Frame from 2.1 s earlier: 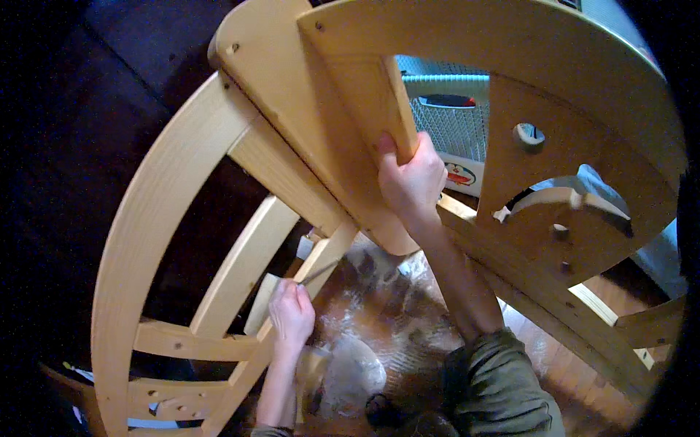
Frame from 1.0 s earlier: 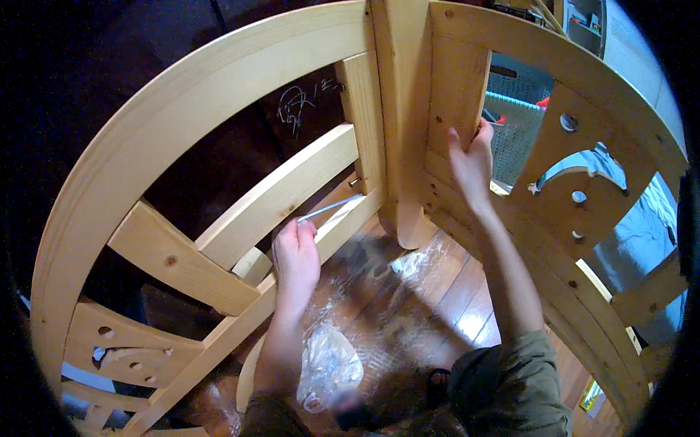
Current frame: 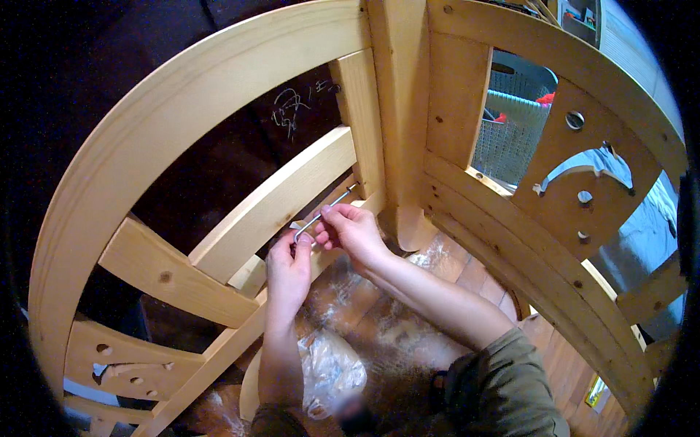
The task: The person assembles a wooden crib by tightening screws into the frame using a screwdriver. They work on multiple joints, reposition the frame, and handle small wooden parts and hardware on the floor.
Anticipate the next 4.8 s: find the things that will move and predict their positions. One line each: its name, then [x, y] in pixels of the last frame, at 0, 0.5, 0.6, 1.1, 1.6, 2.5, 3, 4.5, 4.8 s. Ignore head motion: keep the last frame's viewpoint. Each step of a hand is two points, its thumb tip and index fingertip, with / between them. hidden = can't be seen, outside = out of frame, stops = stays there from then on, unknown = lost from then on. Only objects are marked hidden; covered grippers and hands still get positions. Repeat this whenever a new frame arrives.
metal hex key: [323, 214] [319, 211] [324, 211] [318, 211] [320, 213] [317, 209] [330, 208] [315, 208] [308, 209]
left hand: [303, 235]/[312, 241] [296, 237]/[298, 230] [301, 239]/[302, 232] [290, 234]/[295, 245] [287, 231]/[285, 235] [280, 220]/[284, 226] [304, 237]/[302, 231] [290, 231]/[285, 240] [276, 222]/[290, 236]
right hand: [326, 207]/[319, 217] [318, 203]/[313, 217] [314, 206]/[313, 220] [307, 210]/[310, 213] [310, 214]/[313, 214] [306, 211]/[311, 209] [317, 208]/[318, 205] [308, 205]/[308, 207] [305, 204]/[307, 206]

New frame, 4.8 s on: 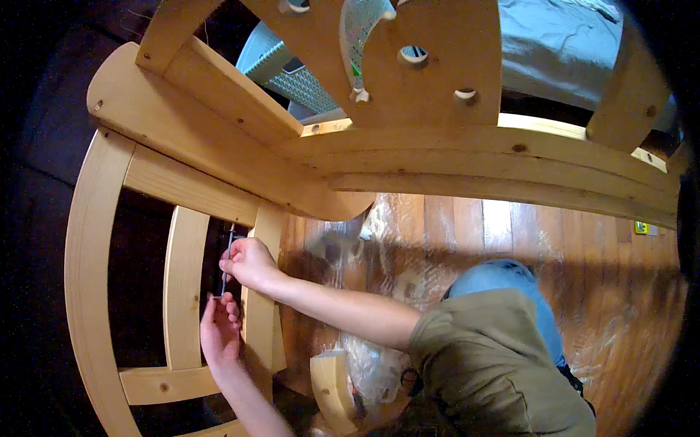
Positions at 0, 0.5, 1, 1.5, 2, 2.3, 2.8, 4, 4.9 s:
left hand: [211, 295]/[227, 297] [231, 294]/[229, 298] [220, 295]/[240, 304] [226, 296]/[225, 296] [223, 292]/[225, 293] [215, 298]/[232, 297] [235, 293]/[235, 296] [227, 292]/[229, 295] [224, 287]/[233, 296]

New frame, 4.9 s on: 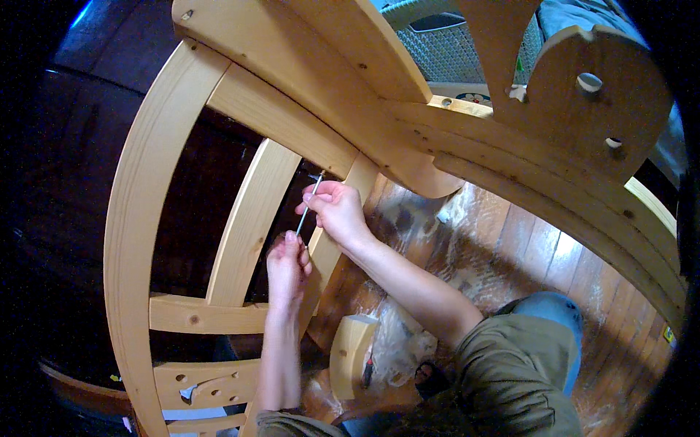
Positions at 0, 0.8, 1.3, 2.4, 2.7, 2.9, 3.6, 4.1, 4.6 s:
left hand: [291, 232]/[299, 243] [278, 231]/[280, 242] [305, 236]/[304, 249] [294, 234]/[291, 240] [291, 232]/[298, 239] [292, 230]/[308, 241] [296, 226]/[316, 230] [306, 225]/[319, 231] [299, 230]/[297, 227]
right hand: [305, 193]/[305, 195] [305, 193]/[307, 193] [308, 190]/[308, 192] [315, 185]/[311, 193] [319, 183]/[310, 192] [322, 185]/[312, 190] [315, 204]/[322, 200] [325, 215]/[320, 209] [322, 215]/[312, 205]

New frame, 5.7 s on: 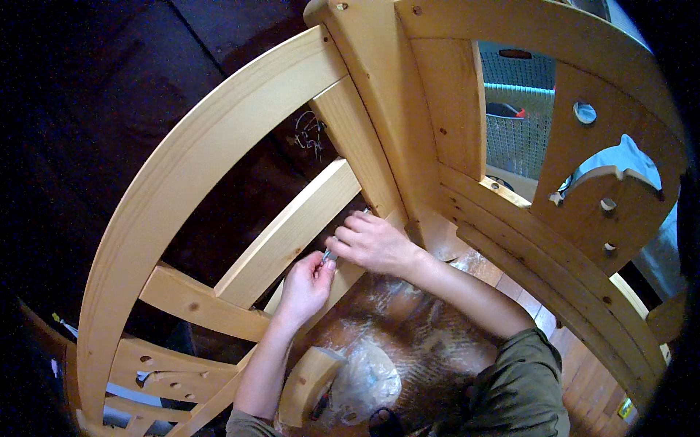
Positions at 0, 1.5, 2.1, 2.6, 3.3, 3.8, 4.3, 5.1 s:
metal hex key: [339, 243] [355, 227] [359, 226] [355, 227] [348, 231] [346, 234] stops
left hand: [331, 263]/[327, 272] [325, 267]/[324, 261] [333, 274]/[328, 270] [333, 271]/[328, 256] [324, 258]/[336, 251] [330, 243]/[336, 240] [316, 252]/[321, 252] [308, 247]/[319, 251]

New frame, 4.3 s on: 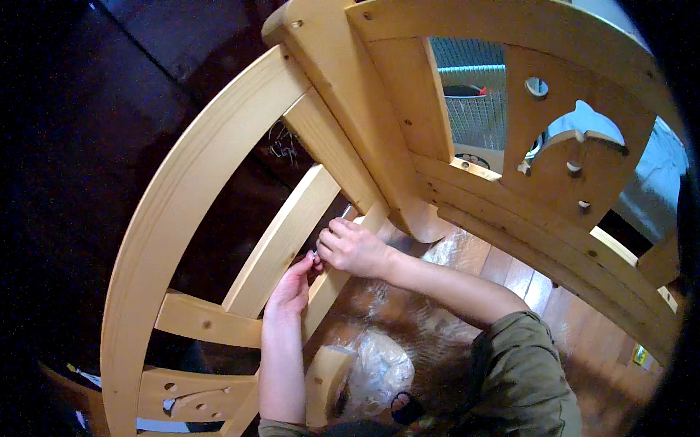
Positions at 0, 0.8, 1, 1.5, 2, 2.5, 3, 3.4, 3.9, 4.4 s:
metal hex key: [331, 232] [329, 230] [330, 230] [333, 231] [320, 248] [319, 253] [319, 257] [314, 251] [330, 254] [328, 253]
left hand: [309, 253]/[314, 253] [301, 250]/[311, 251] [305, 252]/[313, 255] [325, 258]/[329, 265] [315, 264]/[320, 260] [313, 265]/[314, 262] [317, 268]/[316, 266] [309, 268]/[307, 262] [317, 261]/[315, 254] [317, 257]/[310, 251]
right hand: [331, 254]/[332, 248] [330, 252]/[328, 244] [330, 253]/[327, 244] [335, 252]/[332, 245] [326, 260]/[327, 247] [323, 270]/[327, 260] [327, 270]/[331, 256] [319, 261]/[322, 247] [336, 259]/[337, 249] [334, 258]/[339, 248]

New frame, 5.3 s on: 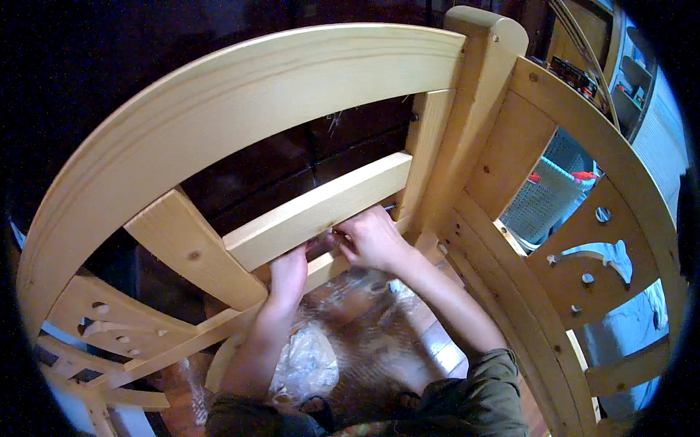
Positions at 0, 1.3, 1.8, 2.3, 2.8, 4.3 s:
metal hex key: [361, 222] [533, 245] [531, 248] [487, 271] [440, 292] hidden
clear plastic bag of hardware: [305, 366] [305, 366] [305, 366] [305, 366] [308, 365] [321, 355]
left hand: [305, 233]/[302, 222] [340, 271]/[321, 258] [334, 268]/[318, 255] [364, 322]/[366, 305] [308, 363]/[306, 359] [339, 388]/[345, 378]
right hand: [339, 241]/[345, 235] [509, 246]/[514, 249] [509, 248]/[513, 245] [499, 251]/[508, 250] [433, 299]/[444, 293] [320, 389]/[329, 388]

